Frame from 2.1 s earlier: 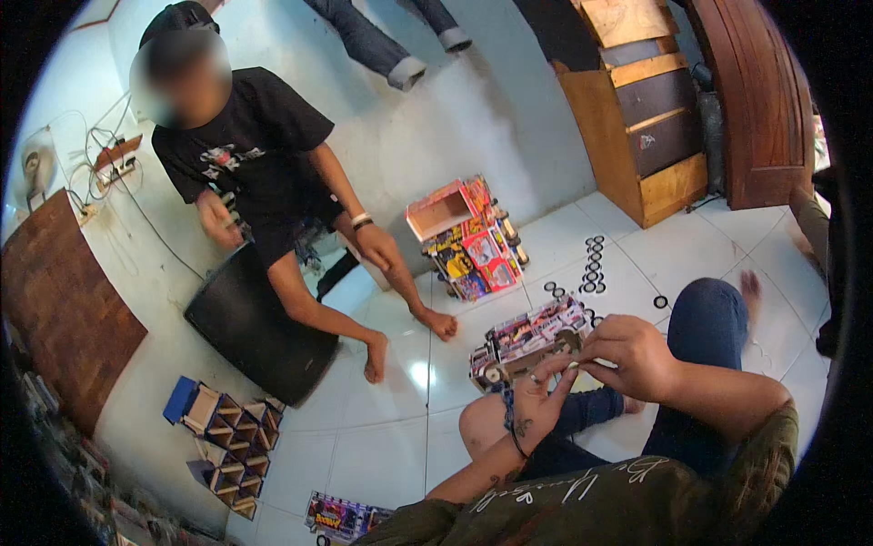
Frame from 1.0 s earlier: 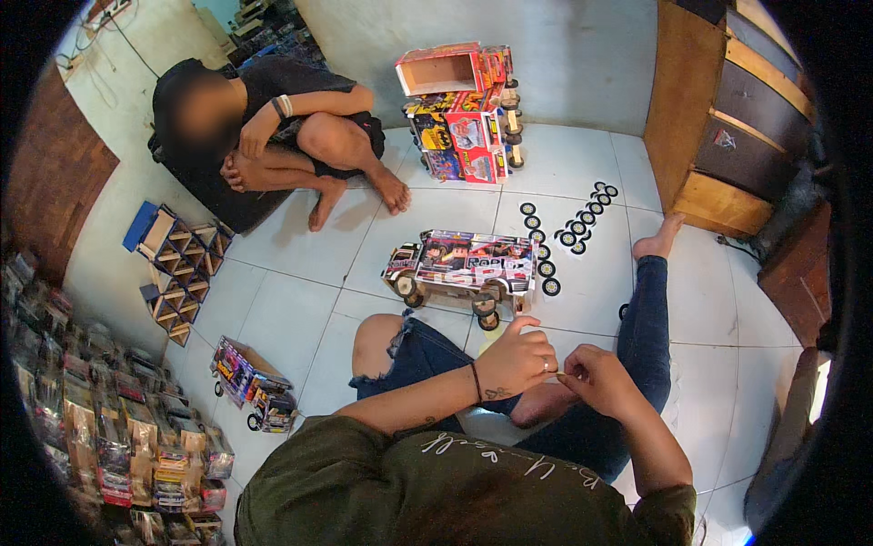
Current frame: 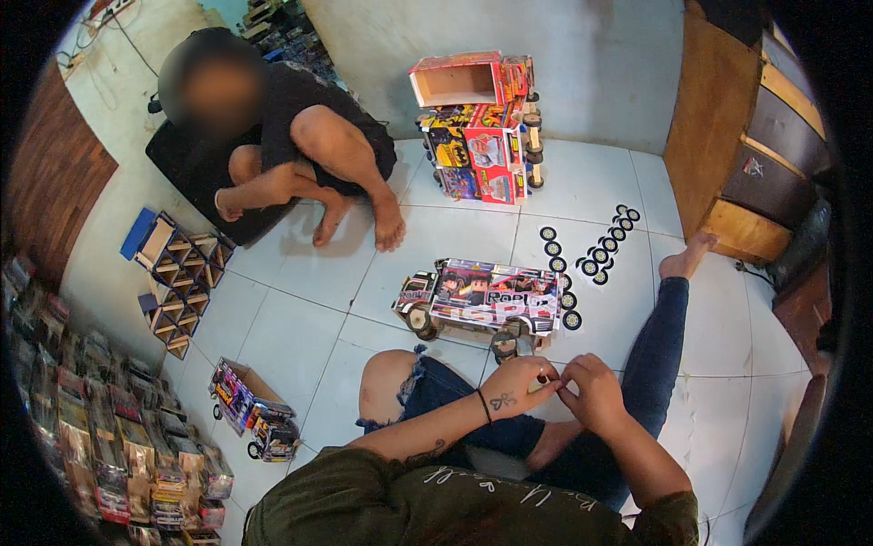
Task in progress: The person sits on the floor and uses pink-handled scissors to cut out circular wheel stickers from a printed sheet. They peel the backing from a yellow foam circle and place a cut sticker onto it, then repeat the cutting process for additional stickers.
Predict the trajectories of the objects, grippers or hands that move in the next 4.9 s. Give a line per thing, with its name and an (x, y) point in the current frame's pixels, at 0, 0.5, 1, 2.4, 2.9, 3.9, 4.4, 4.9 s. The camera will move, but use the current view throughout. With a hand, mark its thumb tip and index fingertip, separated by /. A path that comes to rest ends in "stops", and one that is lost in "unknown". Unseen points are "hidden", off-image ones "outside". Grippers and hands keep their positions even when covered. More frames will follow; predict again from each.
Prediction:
round wheel sticker: (561, 384) (555, 387) (556, 389) (505, 362) (511, 345) (506, 343) stops
left hand: (554, 388)/(554, 381) (549, 384)/(545, 379) (551, 374)/(544, 379) (514, 377)/(512, 380) (477, 332)/(486, 336) (500, 346)/(496, 343) (498, 347)/(497, 344) (515, 344)/(494, 340)
right hand: (562, 392)/(567, 385) (557, 390)/(562, 389) (560, 387)/(563, 384) (525, 368)/(517, 373) (524, 350)/(528, 357) (520, 348)/(527, 352) (511, 346)/(512, 356) (541, 353)/(546, 359)

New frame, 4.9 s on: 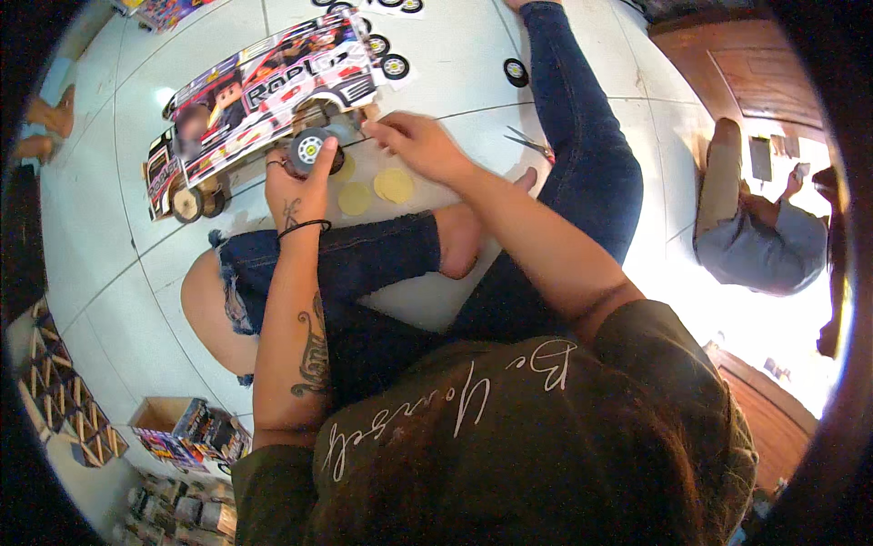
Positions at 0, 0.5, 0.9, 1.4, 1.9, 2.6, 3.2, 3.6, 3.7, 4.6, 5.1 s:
round wheel sticker: (516, 71) (516, 71) (433, 94) (439, 90) (377, 228) (378, 218) (387, 223) (393, 228) (396, 229) (399, 230) (365, 240)
left hand: (331, 138)/(301, 150) (261, 147)/(279, 155) (252, 158)/(269, 157) (250, 170)/(257, 168) (388, 203)/(397, 197) (386, 218)/(380, 209) (384, 221)/(384, 215) (391, 225)/(390, 222) (393, 227)/(394, 222) (399, 222)/(394, 214) (382, 216)/(381, 216)
right hand: (375, 130)/(385, 134) (416, 111)/(436, 79) (435, 103)/(460, 90) (439, 92)/(450, 89) (432, 226)/(414, 209) (409, 208)/(411, 193) (410, 212)/(412, 197) (413, 221)/(413, 204) (416, 221)/(417, 205) (424, 215)/(423, 200) (403, 215)/(401, 206)

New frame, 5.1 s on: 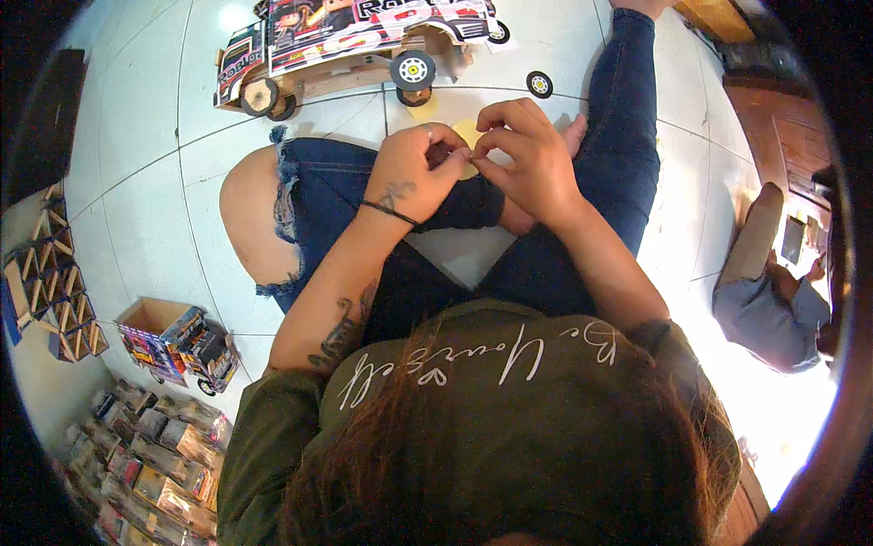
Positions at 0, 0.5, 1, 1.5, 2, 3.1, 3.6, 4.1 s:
round wheel sticker: (467, 158) (398, 162) (281, 121) (279, 95) stops
yellow backing circle: (468, 168) (460, 162) (457, 130) (457, 130) (457, 130) (457, 130) (457, 130) hidden
left hand: (463, 155)/(459, 157) (342, 130)/(330, 124) (266, 162)/(249, 144) (253, 108)/(267, 116) (254, 98)/(269, 105) (273, 103)/(273, 106) (268, 95)/(278, 105) (278, 96)/(280, 110)
right hand: (484, 161)/(486, 150) (414, 166)/(426, 152) (295, 128)/(303, 137) (289, 97)/(303, 103) (281, 94)/(294, 99) (286, 96)/(308, 105) (294, 83)/(302, 101) (283, 102)/(305, 103)

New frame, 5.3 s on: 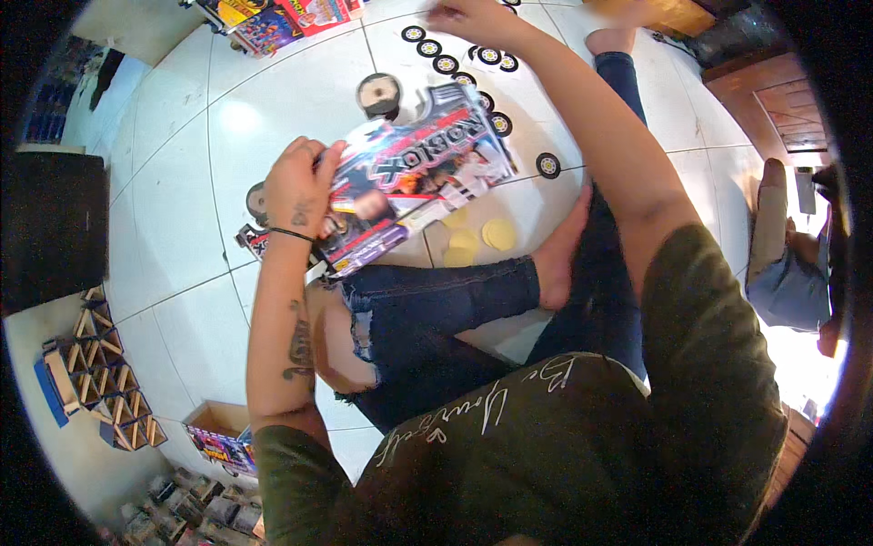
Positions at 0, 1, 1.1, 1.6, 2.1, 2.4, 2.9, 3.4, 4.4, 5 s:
Roblox toy truck: (389, 177) (373, 186) stops
round wheel sticker: (548, 165) (508, 261) (508, 270) (517, 287) (510, 299) (512, 293) (521, 303) (526, 310) (534, 288) (520, 271)
left hand: (348, 152)/(328, 163) (484, 246)/(506, 246) (493, 258)/(501, 258) (510, 293)/(507, 283) (517, 306)/(518, 287) (520, 304)/(515, 290) (521, 314)/(520, 307) (521, 318)/(526, 311) (539, 304)/(535, 293) (518, 269)/(512, 264)
right hand: (425, 46)/(432, 44) (538, 267)/(537, 253) (539, 283)/(536, 267) (529, 290)/(531, 279) (537, 302)/(543, 285) (543, 301)/(547, 287) (550, 310)/(558, 296) (546, 317)/(549, 302) (554, 296)/(560, 282) (545, 284)/(548, 275)

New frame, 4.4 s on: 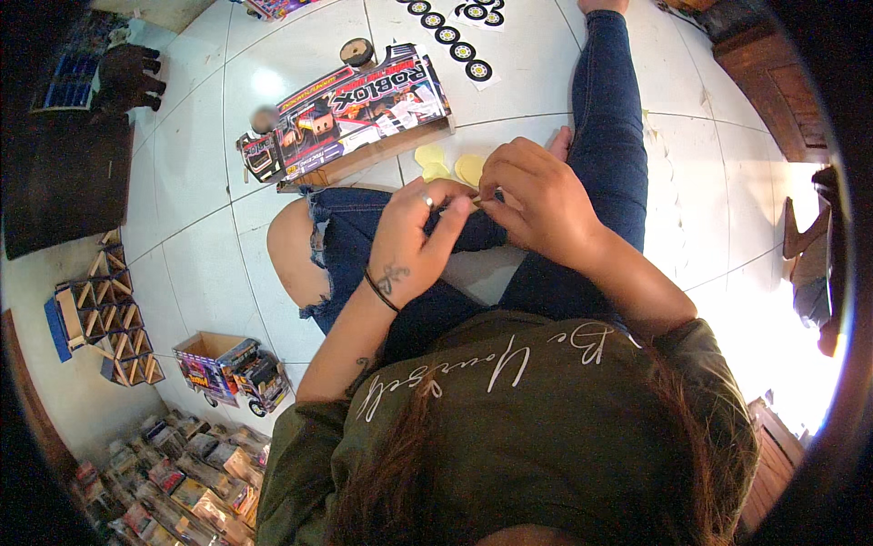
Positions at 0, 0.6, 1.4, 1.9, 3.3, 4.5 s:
round wheel sticker: (475, 201) (461, 184) (359, 78) (363, 49) (362, 54) (361, 57)
yellow backing circle: hidden (465, 197) (500, 174) (521, 161) stops
left hand: (471, 210)/(469, 199) (454, 178)/(451, 175) (381, 111)/(379, 98) (332, 51)/(336, 54) (363, 62)/(359, 66) (364, 36)/(347, 43)
right hand: (491, 206)/(494, 189) (485, 197)/(483, 182) (393, 88)/(395, 99) (381, 43)/(398, 47) (385, 51)/(406, 40) (641, 171)/(663, 152)

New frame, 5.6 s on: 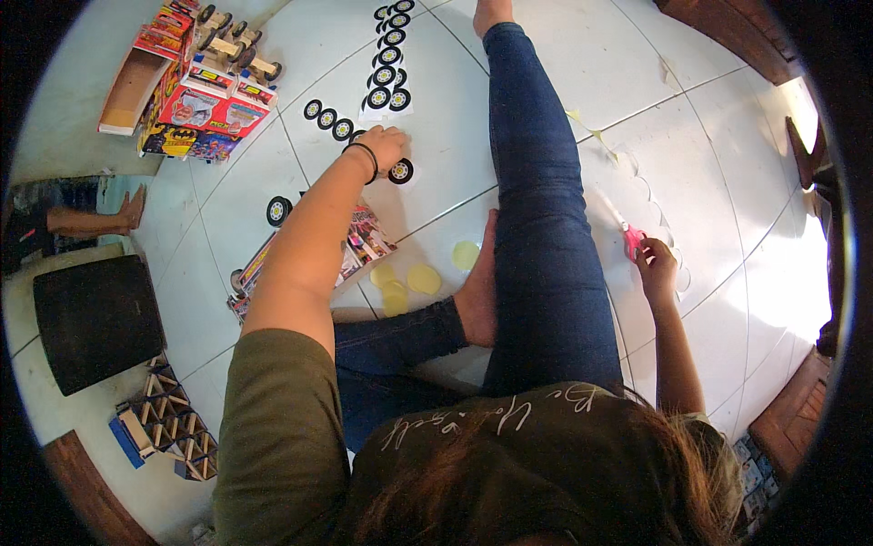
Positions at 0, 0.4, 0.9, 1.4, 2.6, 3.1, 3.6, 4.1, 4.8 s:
pink-handled scissors: (629, 238) (653, 221) (673, 222) (544, 191) (398, 395) (398, 403) (401, 406) (408, 406) (421, 400)
strip of printed wheel stickers: (355, 136) (353, 141) (395, 138) (378, 443) (281, 509) (284, 521) (282, 525) (277, 534) (279, 541)
left hand: (381, 169)/(402, 149) (380, 171)/(396, 153) (428, 144)/(423, 126) (448, 318)/(418, 286) (312, 417)/(324, 387) (316, 428)/(328, 399) (320, 430)/(323, 404) (324, 439)/(324, 415) (331, 447)/(324, 418)
right hand: (638, 252)/(640, 244) (650, 242)/(646, 236) (657, 235)/(652, 222) (458, 295)/(467, 200) (401, 464)/(422, 419) (399, 470)/(421, 428) (399, 469)/(423, 427) (409, 471)/(433, 427) (429, 471)/(440, 414)

